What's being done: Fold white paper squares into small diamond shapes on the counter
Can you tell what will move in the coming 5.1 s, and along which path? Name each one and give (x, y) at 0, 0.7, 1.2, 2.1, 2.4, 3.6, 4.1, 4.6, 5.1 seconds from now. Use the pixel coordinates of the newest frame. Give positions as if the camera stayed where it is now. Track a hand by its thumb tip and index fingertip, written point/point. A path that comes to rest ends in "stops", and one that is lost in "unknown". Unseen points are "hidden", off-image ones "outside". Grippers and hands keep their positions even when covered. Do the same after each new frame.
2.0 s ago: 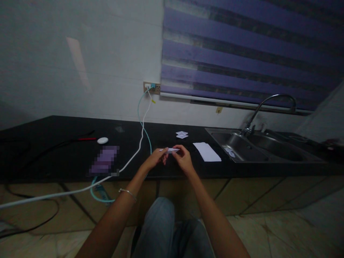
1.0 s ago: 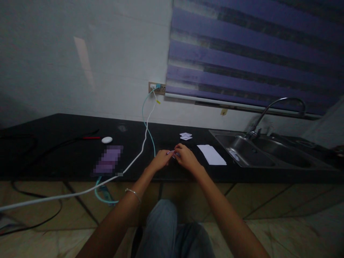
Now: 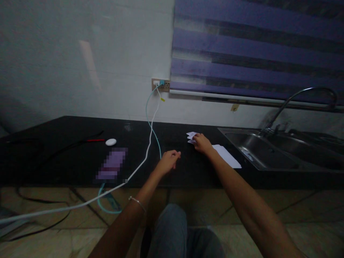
white paper sheet: (227, 157) (222, 156) (225, 139) (189, 167) (187, 177) (187, 167) (186, 169) (186, 167) (192, 162)
left hand: (181, 152)/(180, 159) (181, 154)/(180, 160) (181, 155)/(181, 159) (175, 145)/(179, 158) (181, 151)/(185, 164) (187, 165)/(186, 161) (187, 167)/(186, 166) (185, 164)/(184, 161) (185, 161)/(179, 171)
right hand: (194, 143)/(192, 141) (212, 155)/(217, 152) (229, 138)/(227, 139) (195, 161)/(193, 156) (192, 161)/(190, 158) (190, 161)/(189, 165) (190, 161)/(189, 164) (187, 163)/(185, 163) (194, 158)/(194, 162)

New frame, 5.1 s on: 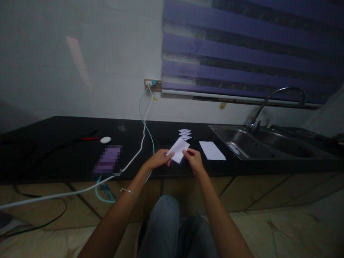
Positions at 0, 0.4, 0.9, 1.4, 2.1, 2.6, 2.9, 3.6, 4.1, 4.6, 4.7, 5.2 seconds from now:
right hand: (183, 150)/(184, 155) (183, 151)/(183, 154) (180, 153)/(180, 156) (178, 155)/(179, 159) (180, 154)/(181, 157) (181, 153)/(180, 156) (180, 154)/(179, 157) (178, 156)/(179, 159) (178, 157)/(179, 161) stops

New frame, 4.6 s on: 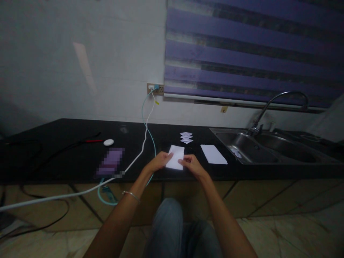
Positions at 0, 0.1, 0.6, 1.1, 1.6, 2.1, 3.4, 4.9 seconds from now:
white paper sheet: (175, 157) (176, 157) (175, 158) (174, 160) (174, 160) (175, 159) (181, 162) (179, 159)
left hand: (175, 154)/(170, 165) (174, 153)/(170, 164) (174, 153)/(171, 163) (172, 152)/(172, 161) (172, 149)/(172, 157) (170, 147)/(170, 156) (178, 160)/(176, 167) (178, 161)/(172, 169)
right hand: (179, 161)/(181, 165) (179, 161)/(181, 165) (179, 162)/(181, 166) (179, 163)/(180, 166) (178, 164)/(180, 168) (179, 162)/(180, 166) (184, 159)/(181, 155) (180, 160)/(182, 157)

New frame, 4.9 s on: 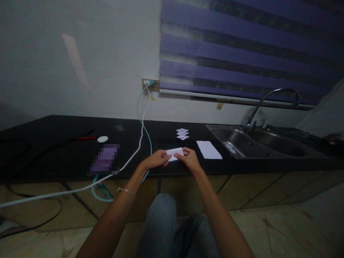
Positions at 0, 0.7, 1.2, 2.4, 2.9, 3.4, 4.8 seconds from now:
left hand: (173, 156)/(167, 165) (173, 155)/(166, 164) (173, 154)/(166, 165) (173, 158)/(169, 164) (172, 155)/(168, 163) (171, 154)/(166, 162) (170, 149)/(168, 159)
right hand: (175, 156)/(177, 153) (176, 154)/(174, 153) (176, 154)/(175, 154) (174, 156)/(172, 156) (174, 155)/(173, 157) (177, 152)/(179, 160) (171, 160)/(171, 147)

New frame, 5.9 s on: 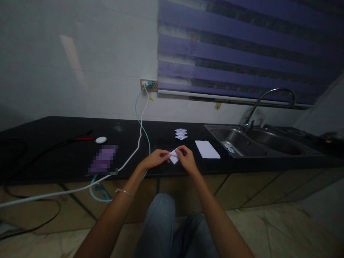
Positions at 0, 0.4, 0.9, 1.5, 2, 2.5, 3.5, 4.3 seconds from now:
right hand: (178, 150)/(176, 152) (179, 150)/(177, 150) (178, 150)/(178, 150) (177, 151)/(176, 151) (177, 151)/(177, 148) (177, 152)/(178, 149) (173, 156)/(174, 152) (173, 155)/(173, 152)

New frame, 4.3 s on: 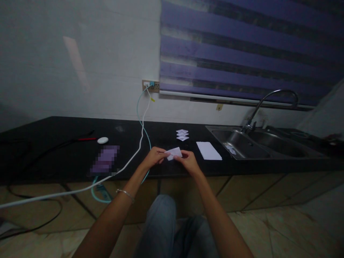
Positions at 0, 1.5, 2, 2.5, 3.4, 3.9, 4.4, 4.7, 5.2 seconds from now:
white paper sheet: (174, 153) (174, 156) (175, 156) (174, 157) (171, 157) (171, 158) (172, 160) stops

